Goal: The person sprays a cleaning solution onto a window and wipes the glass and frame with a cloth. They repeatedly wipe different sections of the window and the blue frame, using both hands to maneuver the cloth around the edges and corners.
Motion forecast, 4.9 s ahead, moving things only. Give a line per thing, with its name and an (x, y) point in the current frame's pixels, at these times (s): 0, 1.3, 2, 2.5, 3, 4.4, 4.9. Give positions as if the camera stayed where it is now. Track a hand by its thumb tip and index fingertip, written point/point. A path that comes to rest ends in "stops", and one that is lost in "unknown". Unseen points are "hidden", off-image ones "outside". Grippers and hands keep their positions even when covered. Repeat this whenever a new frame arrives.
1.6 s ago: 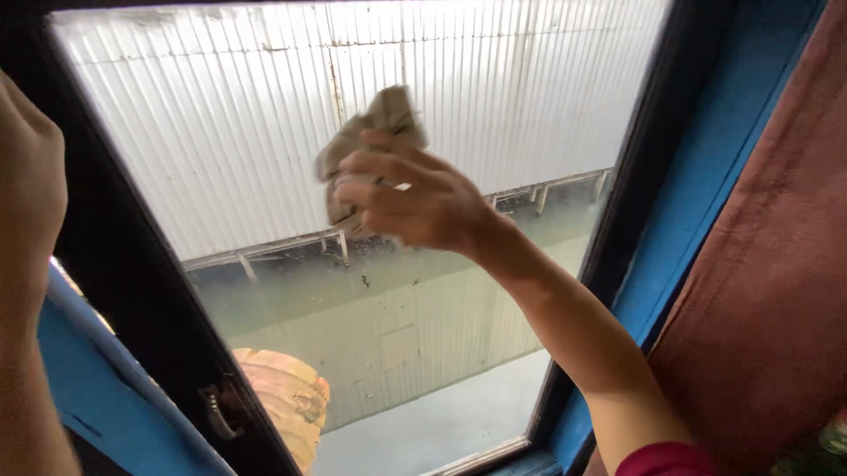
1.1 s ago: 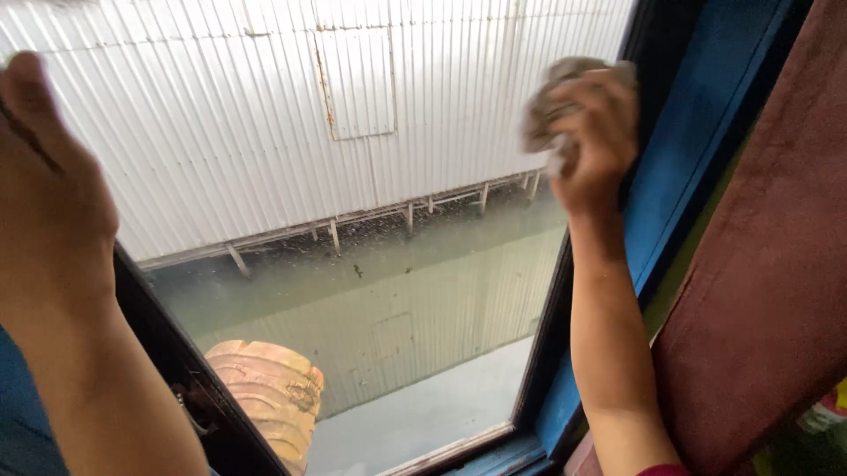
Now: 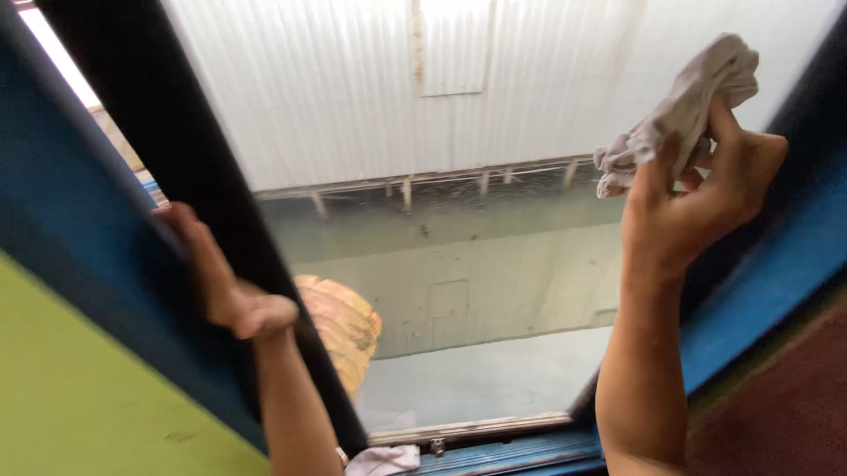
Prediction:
crumpled grey wiping cloth: (680, 116) (337, 185) (598, 203) (683, 218) (687, 260) (302, 282) (364, 298)
left hand: (250, 327)/(197, 225) (244, 354)/(197, 273) (207, 357)/(184, 295) unknown
right hand: (669, 135)/(704, 95) (312, 245)/(303, 235) (560, 250)/(563, 255) (683, 222)/(659, 226) (686, 275)/(699, 270) (333, 293)/(302, 283) (353, 343)/(347, 333)

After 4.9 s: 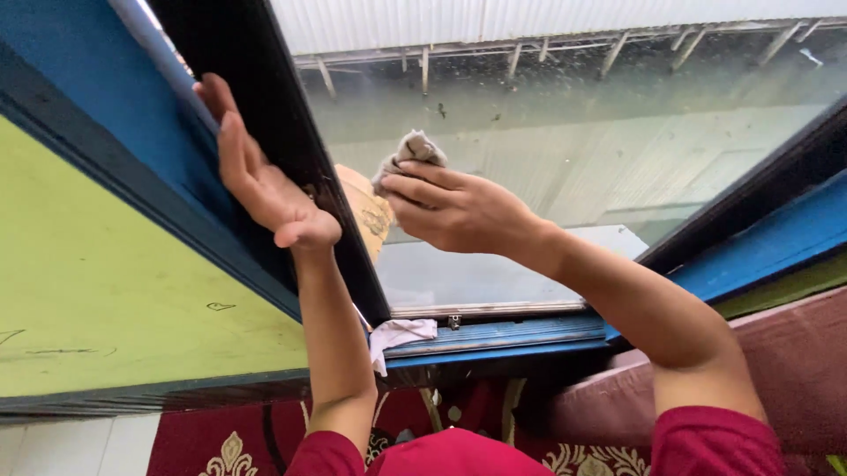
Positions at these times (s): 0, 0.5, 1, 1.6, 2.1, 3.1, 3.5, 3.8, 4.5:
crumpled grey wiping cloth: (409, 161) (582, 165) (735, 179) (689, 202) (459, 201) (392, 235) (499, 228) (596, 233) (643, 243)
left hand: (283, 243)/(235, 115) (290, 223)/(234, 121) (294, 206)/(244, 112) (291, 225)/(242, 123) (274, 243)/(256, 127) (282, 253)/(272, 132) (284, 248)/(264, 136) (282, 242)/(261, 133) (295, 226)/(269, 130)
right hand: (396, 211)/(389, 200) (563, 196)/(559, 202) (749, 188)/(713, 186) (679, 220)/(692, 220) (450, 214)/(483, 197) (383, 265)/(375, 255) (476, 259)/(480, 260) (581, 249)/(561, 252) (647, 252)/(664, 244)

